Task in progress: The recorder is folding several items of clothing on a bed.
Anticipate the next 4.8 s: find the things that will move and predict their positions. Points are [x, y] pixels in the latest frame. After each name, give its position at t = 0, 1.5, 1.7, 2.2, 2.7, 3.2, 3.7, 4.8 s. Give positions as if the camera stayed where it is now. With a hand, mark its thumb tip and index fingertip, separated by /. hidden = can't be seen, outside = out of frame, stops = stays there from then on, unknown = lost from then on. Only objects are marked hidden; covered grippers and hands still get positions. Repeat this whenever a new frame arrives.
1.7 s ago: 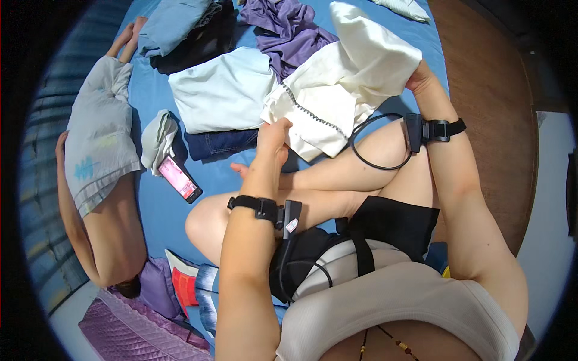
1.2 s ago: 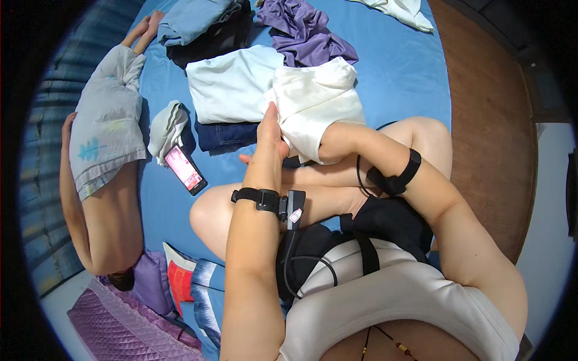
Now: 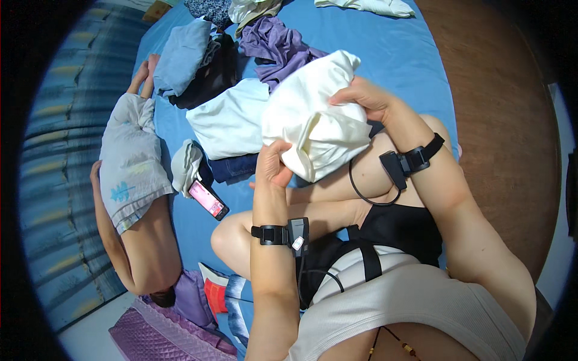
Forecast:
cream satin garment: [316, 117] [358, 77] [355, 75] [352, 73] [322, 73] [350, 95] [353, 92] [236, 39]
left hand: [290, 145]/[287, 125] [331, 85]/[332, 92] [340, 79]/[338, 83] [326, 72]/[329, 73] [306, 82]/[298, 72] [311, 93]/[308, 98] [359, 101]/[353, 79] [324, 146]/[320, 129]
right hand: [330, 100]/[316, 86] [383, 64]/[387, 52] [380, 66]/[379, 50] [377, 55]/[372, 35] [371, 57]/[361, 47] [363, 62]/[362, 55] [369, 63]/[368, 54] [222, 13]/[219, 9]

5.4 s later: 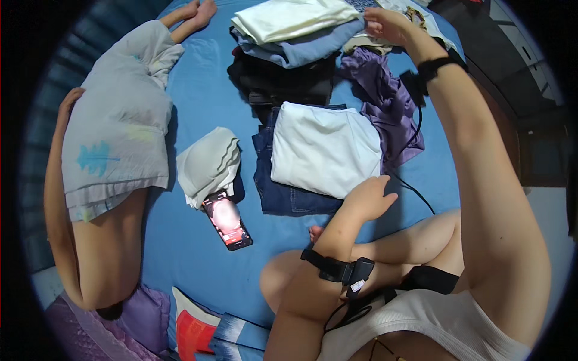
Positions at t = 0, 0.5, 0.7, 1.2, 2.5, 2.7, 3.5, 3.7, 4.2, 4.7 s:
white ribbed top with buttons: [443, 110] [443, 110] [443, 110] [434, 90] [446, 139] [438, 181] [460, 195] [502, 162] [400, 177] [378, 165]
left hand: [393, 198]/[386, 180] [365, 207]/[355, 188] [355, 208]/[346, 192] [362, 206]/[354, 195] [254, 137]/[247, 132] [247, 154]/[216, 149] [380, 200]/[378, 178] [429, 247]/[452, 246] [382, 274]/[380, 246] [330, 171]/[307, 144]
right hand: [376, 16]/[365, 18] [428, 129]/[428, 129] [431, 123]/[440, 115] [419, 121]/[420, 115] unknown

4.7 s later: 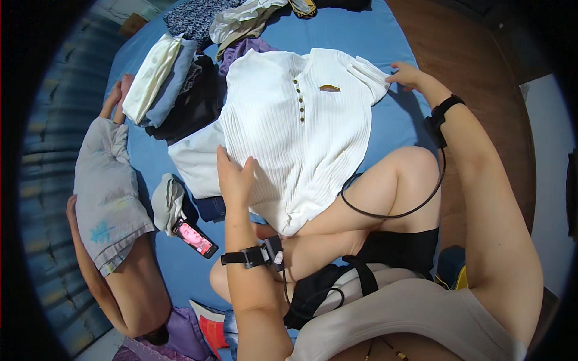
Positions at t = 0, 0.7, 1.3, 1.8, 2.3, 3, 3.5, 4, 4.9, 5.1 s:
white ribbed top with buttons: [296, 131] [345, 123] [341, 121] [287, 138] [256, 152] [278, 150] [283, 143] [294, 142] [290, 175] [318, 189]
left hand: [249, 158]/[220, 146] [316, 158]/[314, 158] [232, 124]/[246, 112] [205, 162]/[216, 148] [210, 153]/[225, 140] [219, 158]/[218, 151] [224, 160]/[222, 151] [215, 164]/[211, 156] [207, 160]/[203, 152] [239, 162]/[239, 160]
right hand: [385, 81]/[389, 68] [426, 66]/[424, 65] [460, 56]/[452, 46] [219, 107]/[212, 110] [211, 128]/[205, 130] [242, 108]/[245, 104] [312, 99]/[319, 84] [351, 91]/[349, 78] [389, 170]/[336, 152] [422, 158]/[382, 172]

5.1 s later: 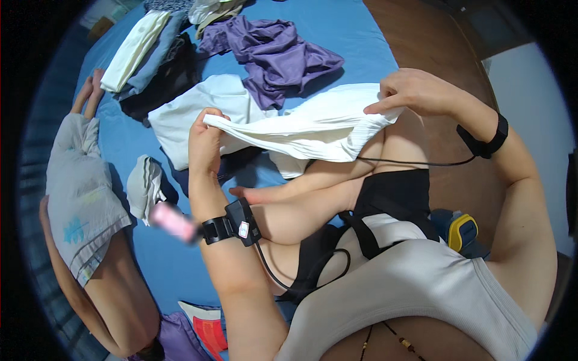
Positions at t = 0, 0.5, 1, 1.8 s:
white ribbed top with buttons: [312, 128] [307, 126] [303, 124] [280, 126]
left hand: [222, 120]/[223, 117] [213, 129]/[213, 121] [216, 118]/[218, 114] [181, 138]/[177, 136]
right hand: [403, 98]/[370, 111] [387, 114]/[360, 118] [364, 135]/[361, 126] [352, 136]/[339, 130]

